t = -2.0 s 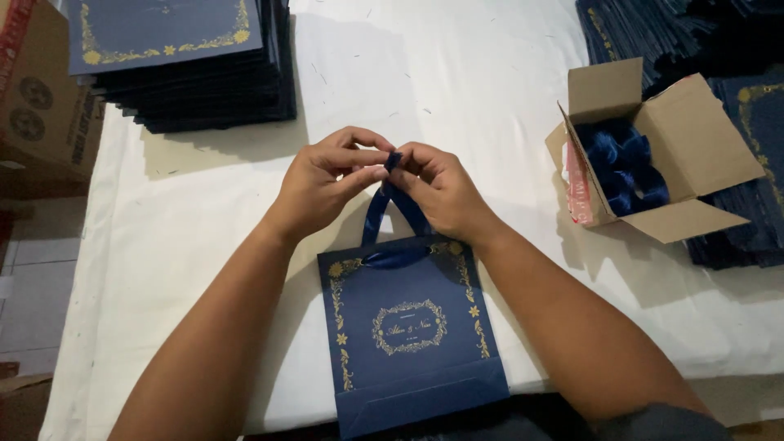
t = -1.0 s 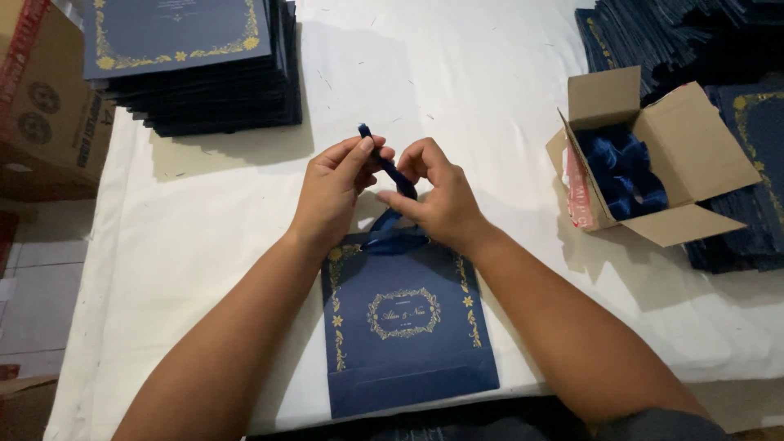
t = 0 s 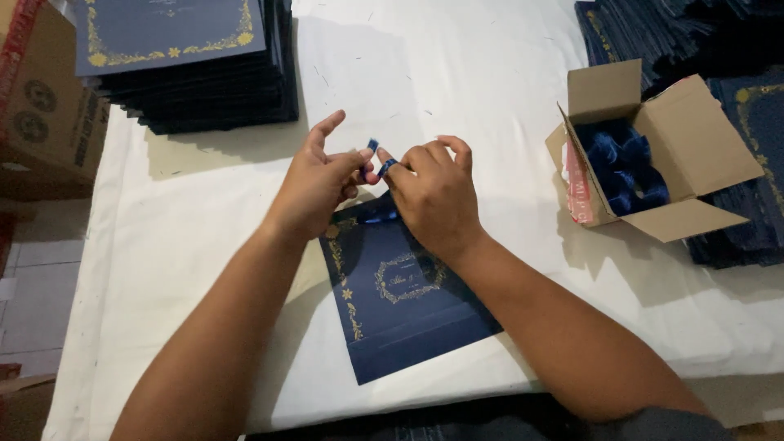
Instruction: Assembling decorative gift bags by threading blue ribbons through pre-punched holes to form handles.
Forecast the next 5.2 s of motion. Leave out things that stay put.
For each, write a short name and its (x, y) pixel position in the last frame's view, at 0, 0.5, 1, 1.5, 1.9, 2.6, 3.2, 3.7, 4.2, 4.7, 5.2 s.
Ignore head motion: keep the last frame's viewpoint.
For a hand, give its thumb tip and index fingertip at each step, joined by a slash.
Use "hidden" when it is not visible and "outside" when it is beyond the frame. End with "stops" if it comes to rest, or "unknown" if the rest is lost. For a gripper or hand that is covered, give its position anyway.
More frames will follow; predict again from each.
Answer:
navy gift bag with gold floral border: (414, 284) (396, 296) (392, 293) (396, 289) (397, 283) (399, 285) (403, 277) (406, 278) (410, 277) stops
blue satin ribbon: (383, 174) (369, 192) (367, 189) (379, 173) (379, 173) (391, 169) (387, 170) (393, 171) (386, 161) (394, 160) (392, 167)
left hand: (365, 153)/(352, 121) (359, 186)/(367, 121) (359, 184)/(368, 117) (380, 180)/(360, 81) (377, 168)/(359, 79) (380, 170)/(374, 108) (378, 154)/(376, 138) (388, 160)/(389, 154) (375, 154)/(382, 154) (382, 157)/(387, 155) (383, 160)/(388, 155)
right hand: (385, 171)/(391, 175) (367, 180)/(367, 183) (365, 174)/(375, 184) (390, 179)/(392, 186) (391, 177)/(393, 180) (384, 170)/(384, 144) (399, 156)/(394, 155) (402, 161)/(402, 157) (400, 158)/(394, 155) (401, 160)/(395, 160) (400, 168)/(398, 170)

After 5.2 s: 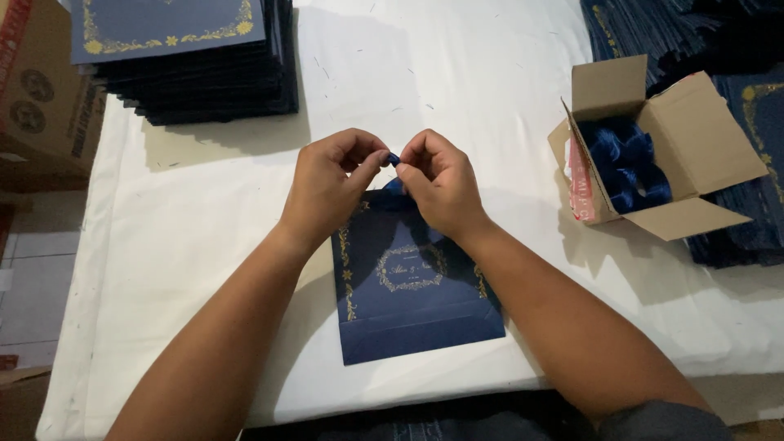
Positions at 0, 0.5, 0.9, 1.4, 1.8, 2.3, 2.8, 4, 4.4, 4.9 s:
navy gift bag with gold floral border: (414, 274) (413, 283) (413, 282) (404, 288) (404, 288) (403, 287) (405, 287) (415, 307) (549, 399) (520, 392)
blue satin ribbon: (393, 163) (390, 156) (400, 152) (407, 169) (404, 168) (406, 162) (406, 167) (382, 171) (567, 222) (474, 362)
left hand: (384, 155)/(389, 150) (381, 146)/(387, 139) (408, 166)/(412, 154) (400, 170)/(408, 168) (400, 168)/(407, 168) (402, 170)/(408, 170) (403, 171)/(408, 171) (349, 233)/(348, 223) (407, 334)/(410, 343) (452, 371)/(446, 354)
right hand: (401, 163)/(399, 166) (395, 155)/(394, 154) (403, 147)/(407, 148) (395, 157)/(400, 154) (400, 152)/(409, 143) (423, 130)/(421, 146) (409, 156)/(411, 149) (415, 168)/(411, 142) (590, 196)/(628, 198) (507, 343)/(484, 306)

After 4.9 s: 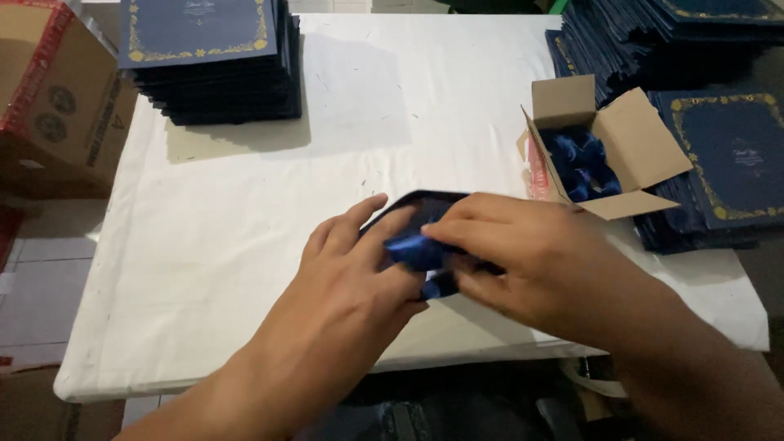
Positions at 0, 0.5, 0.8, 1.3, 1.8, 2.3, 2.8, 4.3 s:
navy gift bag with gold floral border: (431, 233) (450, 237) (451, 228) (450, 209) (474, 126) (211, 24) stops
blue satin ribbon: (416, 251) (418, 239) (426, 236) (434, 233) (322, 85) outside hidden hidden
navy gift bag with gold floral border: (735, 157) (735, 157) (735, 157) (735, 157) (735, 157) (375, 243) (378, 259) (388, 250)
blue satin ribbon: hidden hidden hidden hidden hidden hidden (587, 175) (677, 91)
left hand: (416, 305)/(410, 285) (408, 283)/(397, 277) (401, 254)/(379, 262) (402, 233)/(395, 224) (352, 139)/(348, 121) (261, 107)/(243, 74) (416, 220)/(418, 183) (410, 216)/(416, 164)
right hand: (455, 269)/(437, 240) (431, 309)/(465, 269) (454, 285)/(461, 244) (465, 267)/(459, 219) (532, 250)/(522, 217) (405, 337)/(397, 246) (593, 179)/(603, 195) outside

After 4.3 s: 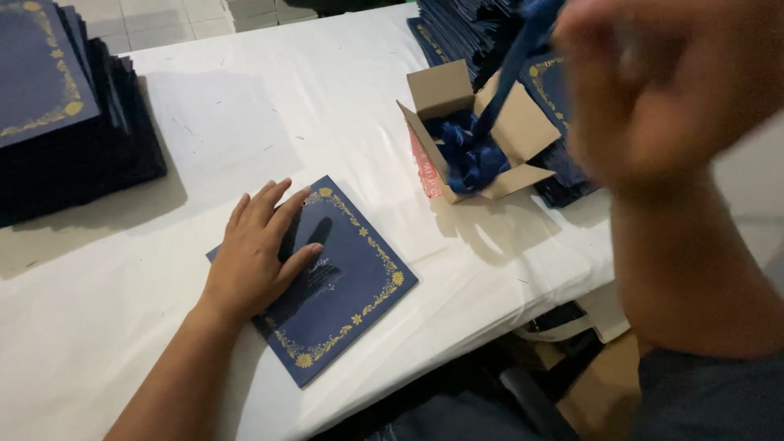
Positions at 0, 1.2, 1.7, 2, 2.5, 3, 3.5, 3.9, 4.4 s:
blue satin ribbon: (505, 86) (414, 213) (405, 266) (402, 292) (358, 236) (338, 224) (346, 223) stops
left hand: (318, 247)/(307, 191) (259, 237)/(272, 238) (321, 255)/(330, 246) (314, 235)/(310, 226) (294, 230)/(278, 187) (296, 234)/(301, 222) (300, 231)/(294, 202) (299, 231)/(299, 209) (299, 231)/(305, 220)
right hand: (578, 24)/(584, 30) (604, 155)/(615, 156) (466, 211)/(454, 188) (287, 226)/(275, 217) (304, 214)/(308, 226) (305, 233)/(298, 207) (317, 223)/(318, 227) (315, 230)/(312, 225) (315, 224)/(311, 229)

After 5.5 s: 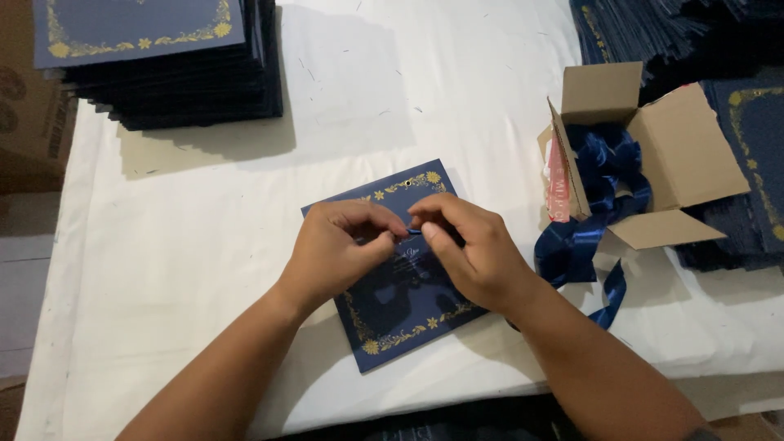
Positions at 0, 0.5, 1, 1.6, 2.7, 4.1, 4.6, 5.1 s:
navy gift bag with gold floral border: (401, 265) (401, 265) (401, 265) (402, 262) (402, 322) (403, 336) (404, 339) (409, 356)
blue satin ribbon: (423, 232) (440, 232) (434, 242) (445, 234) (431, 237) (419, 250) (381, 217) (433, 254)
left hand: (396, 237)/(407, 228) (398, 230)/(405, 217) (397, 230)/(401, 235) (389, 193)/(380, 162) (374, 233)/(402, 227) (391, 248)/(406, 213) (340, 180)/(336, 145) (389, 222)/(384, 203)
right hand: (428, 215)/(408, 218) (419, 221)/(412, 225) (410, 233)/(403, 229) (423, 218)/(422, 222) (410, 230)/(414, 233) (399, 254)/(398, 243) (397, 268)/(413, 230) (465, 263)/(461, 243)

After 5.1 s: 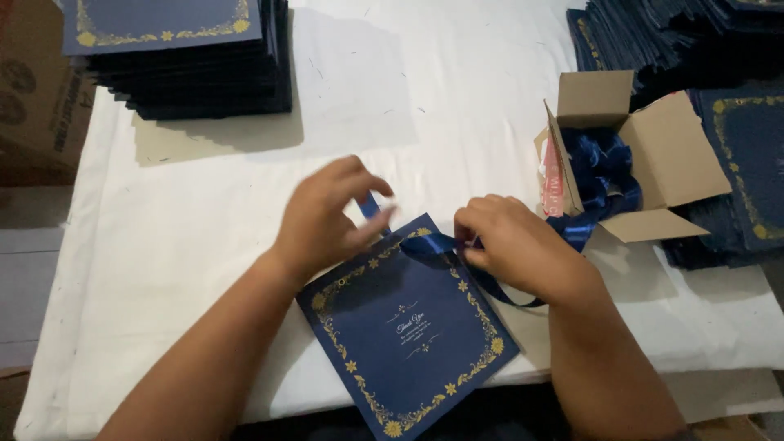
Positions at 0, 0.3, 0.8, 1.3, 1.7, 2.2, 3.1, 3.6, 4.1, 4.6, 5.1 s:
blue satin ribbon: (435, 245) (412, 208) (339, 181) (356, 136) (448, 215) (429, 213) (421, 206) (427, 210) (435, 217) stops
left hand: (394, 212)/(390, 194) (428, 241)/(423, 230) (298, 125)/(310, 122) (254, 109)/(271, 100) (430, 234)/(438, 216) (403, 200)/(394, 182) (402, 201)/(399, 177) (399, 207)/(404, 196) (396, 209)/(404, 204) (394, 221)/(406, 216) (399, 213)/(402, 211)
right hand: (465, 256)/(461, 236) (425, 199)/(423, 196) (371, 221)/(363, 187) (432, 173)/(430, 147) (430, 203)/(425, 135) (402, 213)/(412, 192) (416, 203)/(413, 205) (416, 203)/(414, 200) (414, 205)/(406, 205) (412, 208)/(407, 214) (412, 206)/(411, 211)

